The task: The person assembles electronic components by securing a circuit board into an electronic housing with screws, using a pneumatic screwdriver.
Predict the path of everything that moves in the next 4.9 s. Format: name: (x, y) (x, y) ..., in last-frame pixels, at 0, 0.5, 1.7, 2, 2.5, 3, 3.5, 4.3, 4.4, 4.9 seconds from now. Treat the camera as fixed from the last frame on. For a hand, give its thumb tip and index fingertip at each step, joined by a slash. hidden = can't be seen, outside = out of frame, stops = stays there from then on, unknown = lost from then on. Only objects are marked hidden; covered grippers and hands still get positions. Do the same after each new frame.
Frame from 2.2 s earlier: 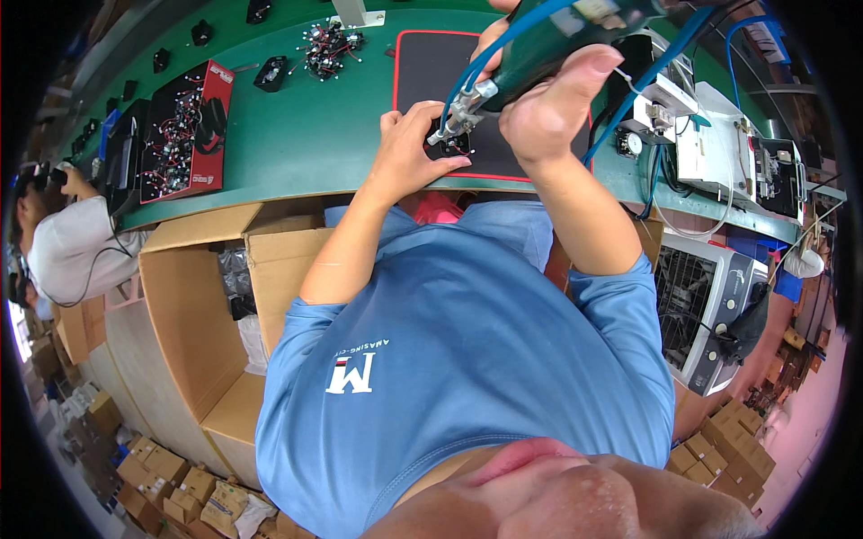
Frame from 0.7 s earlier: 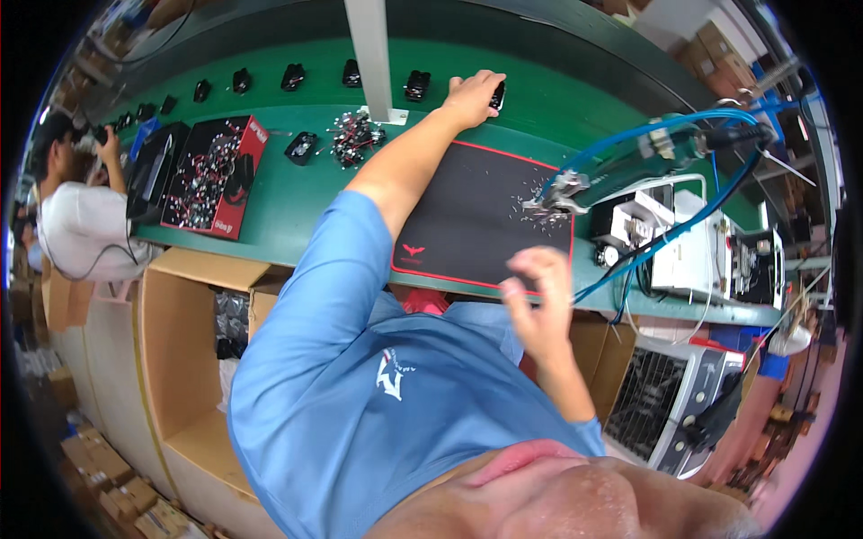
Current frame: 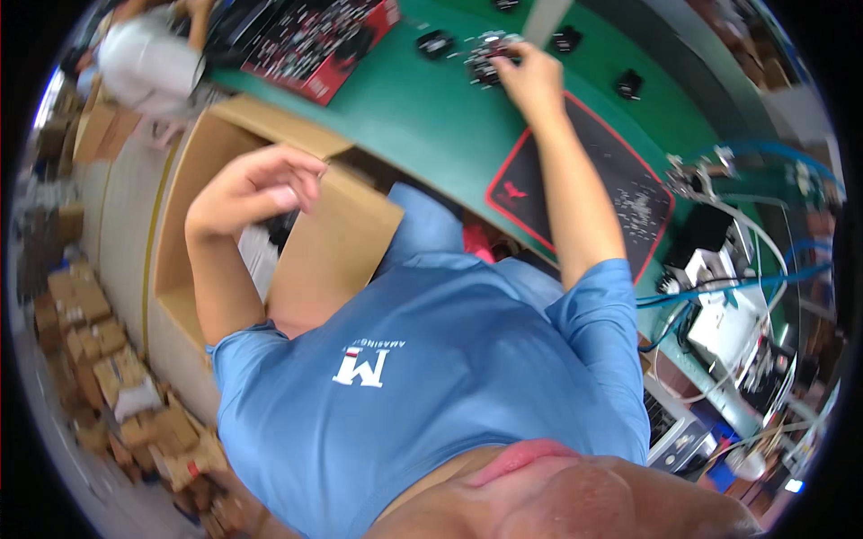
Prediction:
green pneumatic screwdriver: (762, 182) (762, 182) (762, 182) (762, 182) (762, 182) (762, 182) (762, 182) (681, 204) (680, 201) (699, 204)
black plastic housing: hidden hidden (497, 165) (551, 176) (551, 190) (554, 193) (553, 188) (547, 193) (547, 192) (555, 189)
small wired circuit board: (496, 57) (549, 46) (547, 231) (547, 233) (553, 197) stops
left hand: (293, 196)/(321, 169) (284, 216)/(268, 209) (500, 189)/(507, 138) (548, 206)/(571, 157) (544, 216)/(578, 175) (544, 215)/(577, 175) (545, 215)/(571, 169) (548, 226)/(550, 196) (548, 224)/(549, 194) (545, 223)/(557, 193)
right hand: (494, 57)/(508, 45) (532, 51)/(540, 36) (543, 232)/(548, 221) (541, 240)/(548, 231) (552, 208)/(558, 201) (551, 211)/(557, 197) (782, 220)/(800, 217) (725, 254)/(679, 155) (724, 256)/(679, 155) (760, 266)/(733, 156)

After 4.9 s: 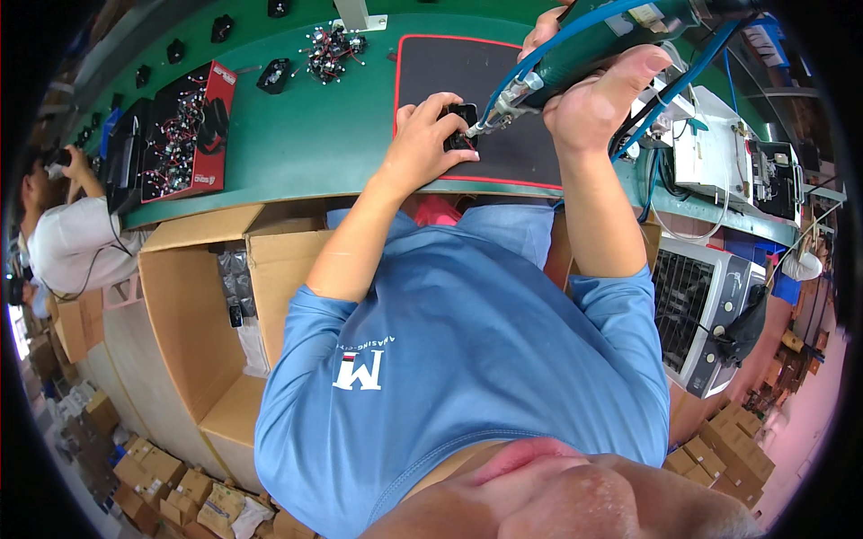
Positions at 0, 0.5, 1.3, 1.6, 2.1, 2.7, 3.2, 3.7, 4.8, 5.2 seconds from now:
green pneumatic screwdriver: (583, 51) (606, 53) (605, 49) (593, 41) (593, 44) (595, 47) (596, 47) (584, 38) (606, 55) (654, 58)
black plastic housing: (461, 127) (456, 121) (447, 112) (447, 112) (447, 112) (447, 112) (447, 112) hidden (458, 134) (466, 135)
left hand: (472, 162)/(464, 129) (559, 127)/(569, 75) (567, 107)/(571, 74) (550, 99)/(560, 73) (548, 104)/(558, 74) (549, 105)/(557, 83) (550, 109)/(552, 76) (549, 106)/(547, 58) (474, 159)/(462, 118) (477, 163)/(463, 134)
right hand: (689, 72)/outside (616, 142)/(676, 129) (538, 125)/(548, 123) (529, 127)/(540, 123) (523, 132)/(535, 129) (525, 125)/(540, 119) (528, 130)/(533, 129) (609, 72)/(644, 64) (711, 77)/outside (774, 85)/outside

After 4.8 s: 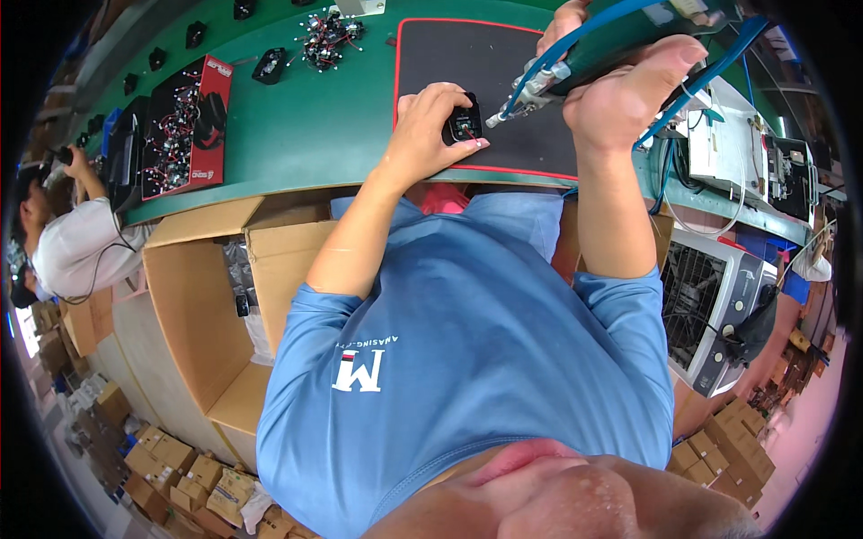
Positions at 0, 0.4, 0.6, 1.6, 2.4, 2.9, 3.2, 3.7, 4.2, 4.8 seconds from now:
green pneumatic screwdriver: (620, 40) (674, 47) (615, 50) (579, 53) (631, 40) (550, 37) (544, 46) (686, 26) outside outside
black plastic housing: (464, 120) (472, 121) (465, 119) (464, 119) (464, 121) (468, 123) (466, 124) (467, 71) outside outside
small wired circuit board: (464, 128) (472, 130) (466, 130) hidden hidden hidden hidden (467, 76) hidden hidden
left hand: (480, 146)/(468, 104) (483, 150)/(468, 121) (484, 151)/(471, 118) (484, 151)/(463, 129) (482, 150)/(466, 110) (486, 153)/(467, 99) (486, 154)/(466, 99) (478, 102)/(475, 42) outside (212, 243)/(199, 248)

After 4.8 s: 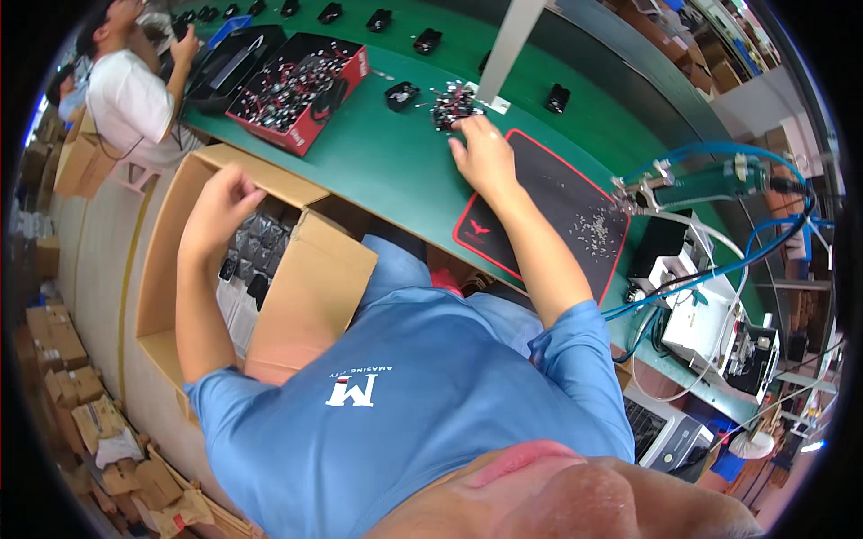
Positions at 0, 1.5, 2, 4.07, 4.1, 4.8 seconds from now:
black plastic housing: hidden hidden (235, 253) (508, 235) stops
small wired circuit board: (456, 123) (497, 208) (527, 249) (508, 240) stops
left hand: (257, 199)/(244, 195) (324, 264)/(304, 246) (242, 261)/(232, 229) (506, 256)/(527, 216) stops
right hand: (453, 142)/(457, 128) (493, 210)/(495, 192) (521, 257)/(526, 234) (510, 250)/(516, 242) stops

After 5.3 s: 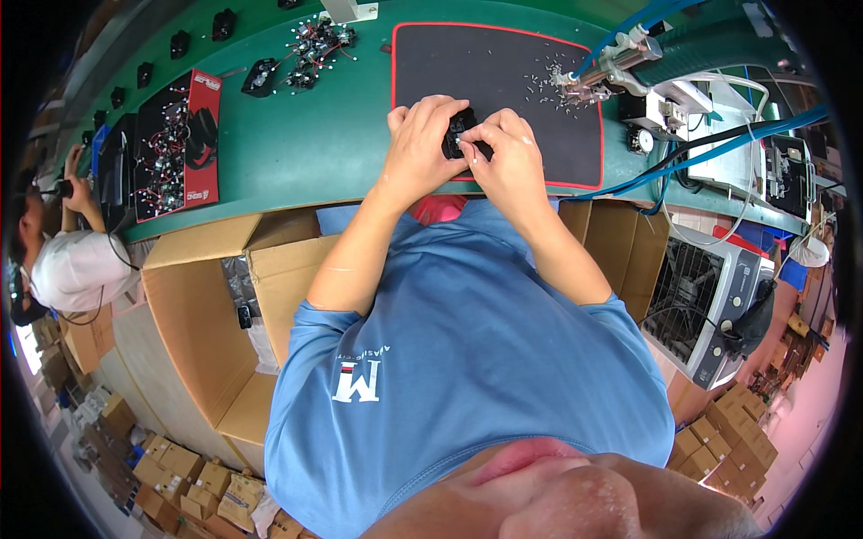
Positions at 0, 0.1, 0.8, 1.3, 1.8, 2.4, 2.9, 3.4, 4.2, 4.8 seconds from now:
green pneumatic screwdriver: (701, 47) (701, 47) (701, 47) (620, 31) (583, 62) (579, 62) (665, 60) (550, 50) (544, 62) (697, 46)
black plastic housing: (460, 133) (459, 133) (465, 129) (455, 130) (457, 129) (457, 129) (459, 128) (462, 133) (461, 133) (454, 43)
small wired circuit board: (460, 141) (459, 141) (464, 134) (459, 140) hidden hidden (461, 137) hidden hidden (455, 49)
left hand: (468, 152)/(467, 104) (470, 154)/(467, 105) (480, 160)/(469, 101) (475, 159)/(459, 132) (482, 160)/(464, 135) (483, 162)/(463, 137) (481, 159)/(458, 95) (484, 164)/(463, 102) (481, 163)/(463, 101) (467, 69)/(453, 10)
right hand: (468, 145)/(470, 139) (468, 146)/(470, 139) (686, 70)/(745, 70) (748, 42)/outside (706, 100)/outside (690, 115)/(553, 17) (817, 170)/outside (640, 72)/outside (611, 88)/(506, 7) (767, 80)/outside

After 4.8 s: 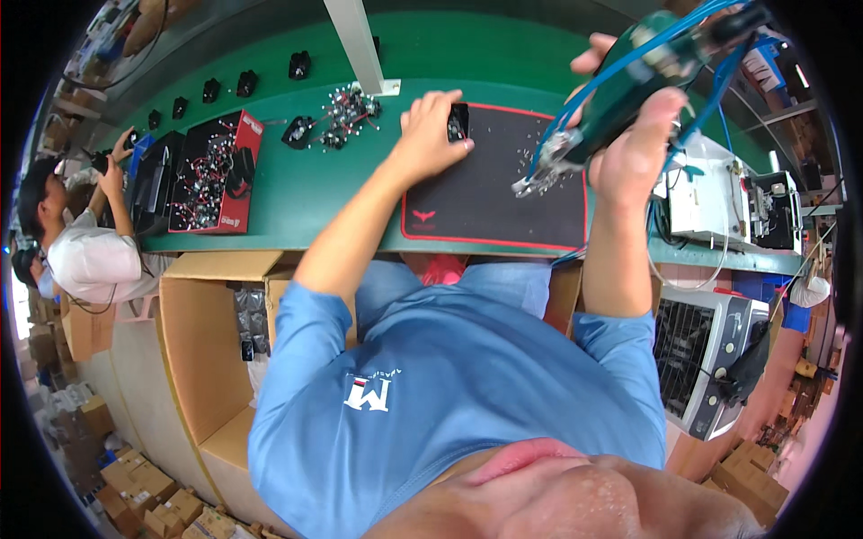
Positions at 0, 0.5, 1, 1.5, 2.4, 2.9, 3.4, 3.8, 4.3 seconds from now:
green pneumatic screwdriver: (623, 97) (621, 57) stops
black plastic housing: (457, 123) (448, 53) (422, 55) (422, 55) (422, 55) (422, 55) (422, 55) (422, 55) hidden
black plastic housing: hidden hidden hidden hidden (279, 292) (220, 344) (354, 230) (451, 201) (457, 204)
small wired circuit board: hidden hidden (376, 118) (390, 97) (409, 132) (402, 149) (407, 146) (490, 217) (492, 209)
left hand: (467, 146)/(457, 93) (444, 76)/(442, 35) (203, 275)/(198, 258) (268, 338)/(260, 328) (288, 293)/(281, 292) (217, 339)/(199, 306) (371, 247)/(345, 198) (462, 230)/(449, 172) (469, 230)/(458, 177)
right hand: (684, 102)/(596, 42) (494, 247)/(498, 230) (385, 133)/(380, 119) (387, 94)/(394, 87) (408, 128)/(411, 128) (404, 152)/(399, 144) (413, 158)/(412, 136) (496, 225)/(495, 208) (498, 216)/(496, 206)

